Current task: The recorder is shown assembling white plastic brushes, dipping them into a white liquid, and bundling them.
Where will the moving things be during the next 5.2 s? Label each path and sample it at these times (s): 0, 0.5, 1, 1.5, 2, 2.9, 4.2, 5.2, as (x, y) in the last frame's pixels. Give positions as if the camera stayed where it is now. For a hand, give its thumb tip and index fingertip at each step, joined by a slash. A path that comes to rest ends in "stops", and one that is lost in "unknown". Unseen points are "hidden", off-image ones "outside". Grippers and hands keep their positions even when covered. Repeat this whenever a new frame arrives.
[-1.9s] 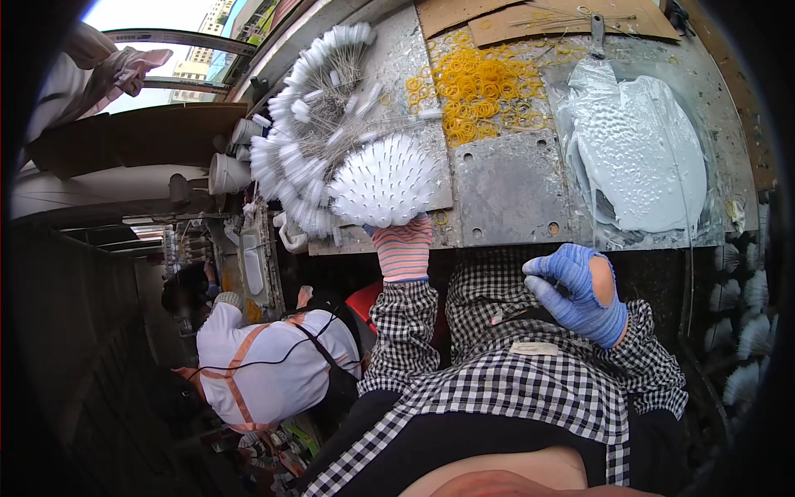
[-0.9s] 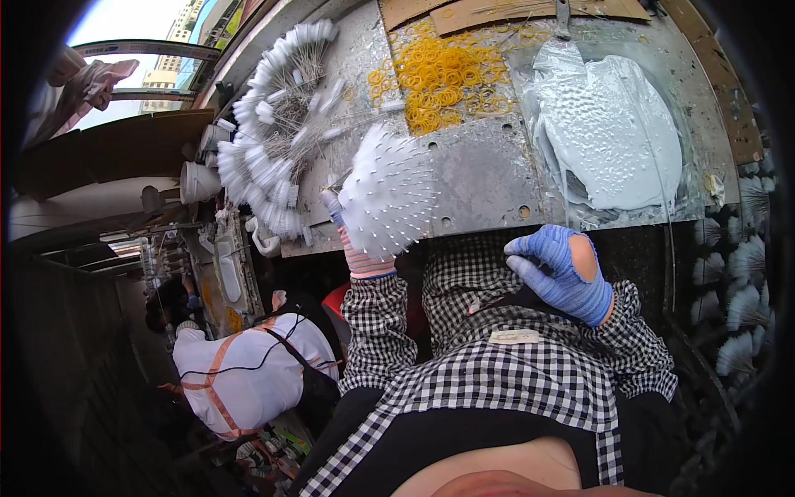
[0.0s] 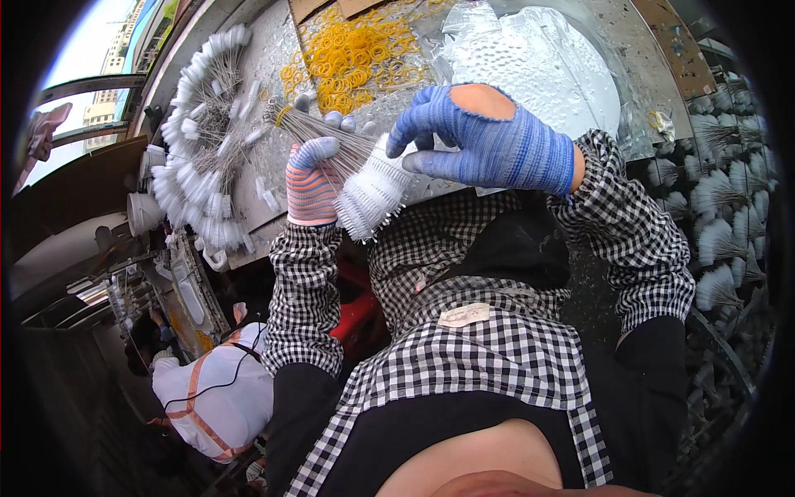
banded bundle of white brushes: (354, 171) (373, 99) (553, 53) (541, 61) (531, 50) (400, 188) hidden (332, 234)
banded bundle of white brushes: hidden hidden hidden hidden hidden outside hidden (163, 143)
left hand: (335, 146)/(310, 99) (372, 79)/(342, 24) (539, 50)/(556, 29) (530, 59)/(546, 35) (515, 45)/(528, 9) (318, 171)/(360, 147) unknown
right hand: (415, 159)/(405, 143) (426, 123)/(417, 100) (533, 70)/(526, 62) (515, 73)/(513, 66) (510, 71)/(506, 55) outside unknown

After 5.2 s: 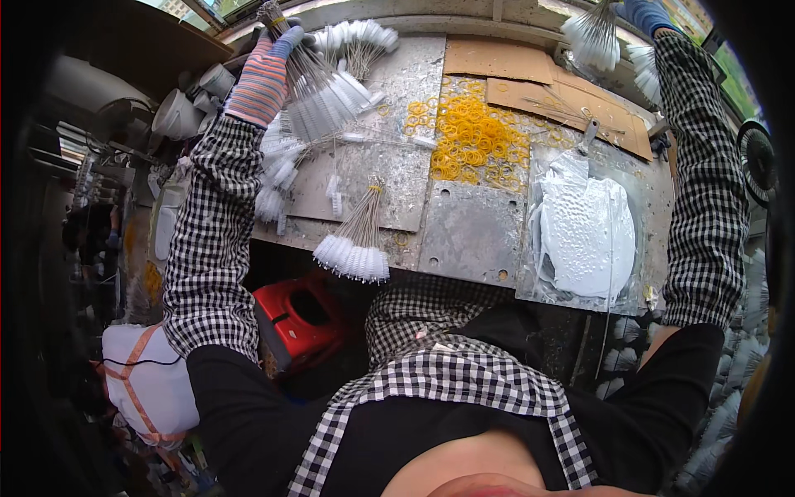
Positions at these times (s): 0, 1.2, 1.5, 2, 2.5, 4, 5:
banded bundle of white brushes: (317, 87) (540, 204) (548, 208) (560, 215) (563, 218) (592, 207) (485, 241)
left hand: (293, 31)/(298, 27) (554, 133)/(552, 125) (574, 159)/(577, 132) (595, 160)/(605, 134) (611, 182)/(618, 168) (585, 202)/(603, 193) (456, 247)/(475, 240)
right hand: (612, 1)/outside (530, 219)/(539, 208) (549, 209)/(558, 197) (564, 210)/(570, 210) (565, 208)/(568, 204) (558, 211)/(564, 206) (562, 294)/(569, 292)

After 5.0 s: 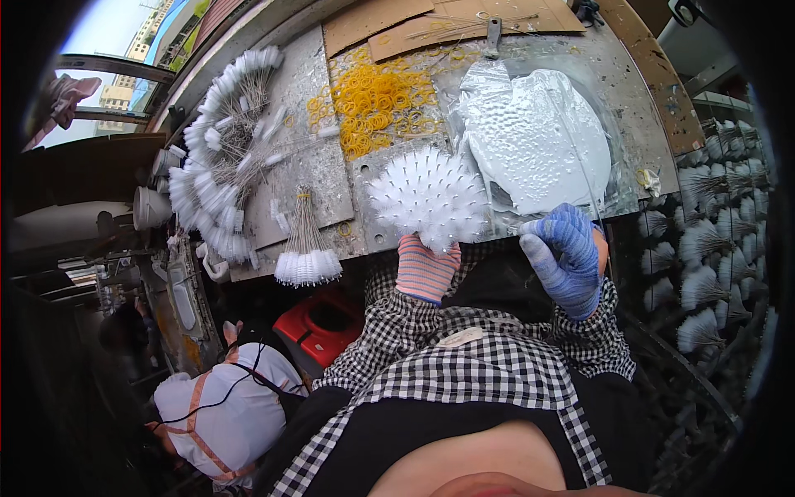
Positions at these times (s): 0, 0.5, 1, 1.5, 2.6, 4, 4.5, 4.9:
banded bundle of white brushes: (429, 199) (425, 180) (416, 176) (438, 183) (401, 187) (381, 108) (475, 121) (537, 137)
left hand: (404, 216)/(422, 200) (399, 203)/(417, 192) (385, 199)/(402, 181) (408, 161)/(454, 148) (409, 167)/(420, 125) (369, 104)/(367, 69) (524, 99)/(546, 82) (519, 130)/(538, 115)
right hand: (524, 236)/(531, 231) (495, 262)/(502, 255) (493, 265)/(500, 258) (574, 191)/(571, 182) (450, 199)/(437, 200) (429, 138)/(427, 120) (501, 113)/(501, 100) (496, 129)/(494, 113)

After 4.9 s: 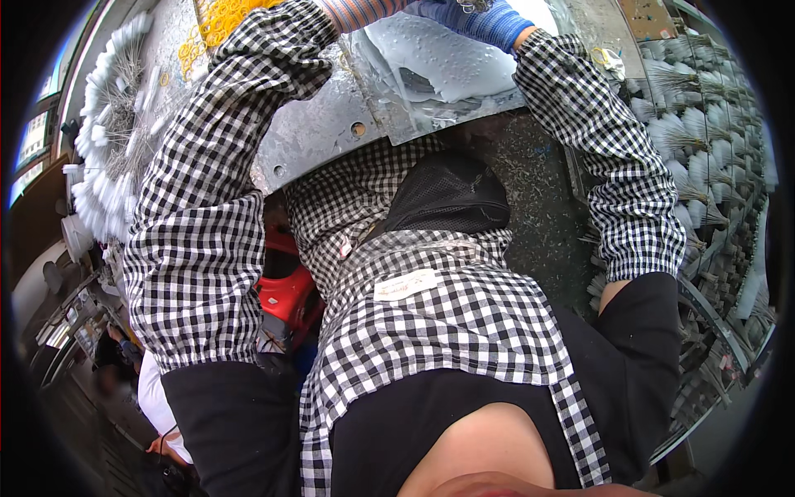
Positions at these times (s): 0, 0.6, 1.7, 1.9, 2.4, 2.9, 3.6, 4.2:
banded bundle of white brushes: (470, 5) (477, 0) (305, 104) (302, 106) (307, 110) (306, 112) (93, 144) (108, 96)
left hand: outside outside (303, 116)/(319, 91) (300, 119)/(315, 97) (303, 128)/(319, 107) (302, 132)/(316, 107) (49, 126)/(52, 113) (64, 96)/(68, 95)
right hand: (413, 5)/outside (428, 2)/outside (478, 141)/(487, 126) (473, 147)/(477, 131) (461, 152)/(461, 135) (461, 151)/(460, 138) unknown

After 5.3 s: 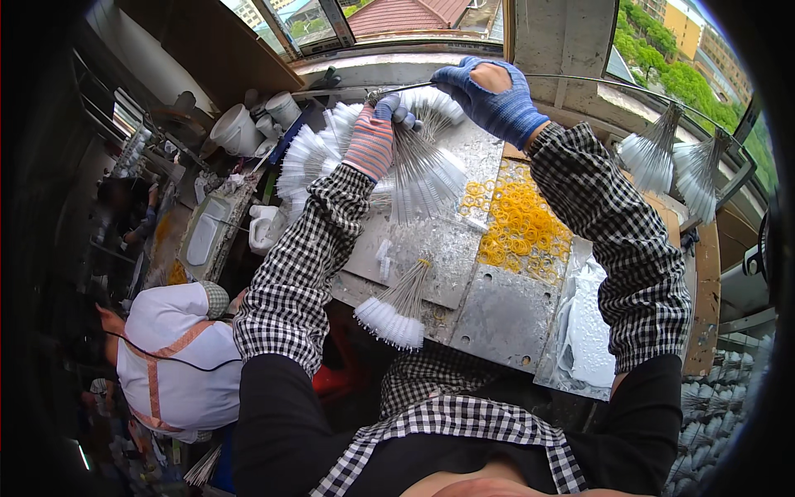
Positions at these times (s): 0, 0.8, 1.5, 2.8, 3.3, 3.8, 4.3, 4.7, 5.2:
banded bundle of white brushes: (397, 308) (397, 308) (397, 308) (397, 308) (398, 310) (389, 174) (414, 167) (410, 175) (425, 164)
banded bundle of white brushes: (417, 162) (419, 162) (434, 155) (547, 124) (562, 117) stops
left hand: (390, 91)/(396, 104) (408, 99)/(405, 98) (423, 90)/(424, 86) (547, 82)/(538, 65) (422, 285)/(406, 256) (387, 113)/(395, 117) (404, 108)/(405, 103) (399, 113)/(384, 110) (435, 103)/(426, 94)
right hand: (445, 88)/(437, 80) (438, 91)/(434, 85) (439, 87)/(436, 80) (505, 273)/(507, 260) (436, 79)/(431, 61) (425, 77)/(433, 78) (429, 89)/(433, 90) (414, 103)/(417, 103) (433, 94)/(431, 78)

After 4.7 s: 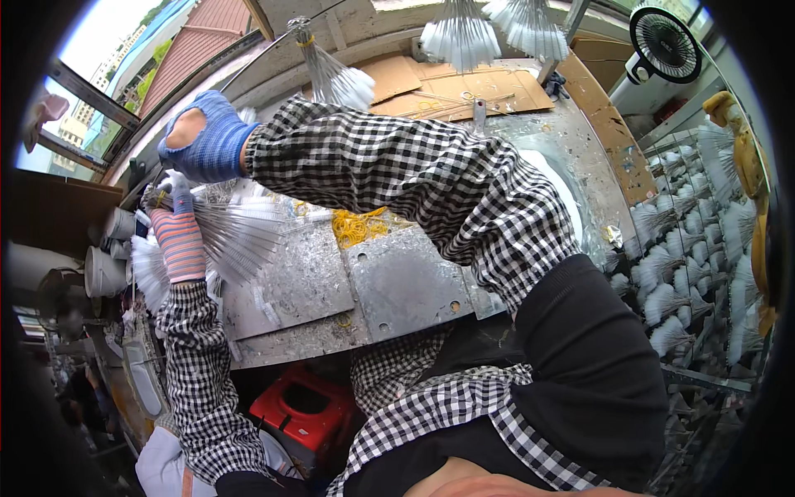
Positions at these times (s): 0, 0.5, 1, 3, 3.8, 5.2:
banded bundle of white brushes: (224, 226) (222, 212) (232, 176) (334, 87) stops
banded bundle of white brushes: (330, 72) (330, 72) (344, 85) (435, 33) (442, 37) (442, 37)
left hand: (182, 175)/(173, 180) (205, 141)/(197, 137) (209, 123)/(206, 121) (332, 227)/(313, 185) (252, 281)/(244, 265) (261, 284)/(264, 274)
right hand: (185, 158)/(188, 155) (187, 140)/(180, 126) (283, 36)/(292, 26) outside (316, 229)/(313, 226) (369, 282)/(357, 286)

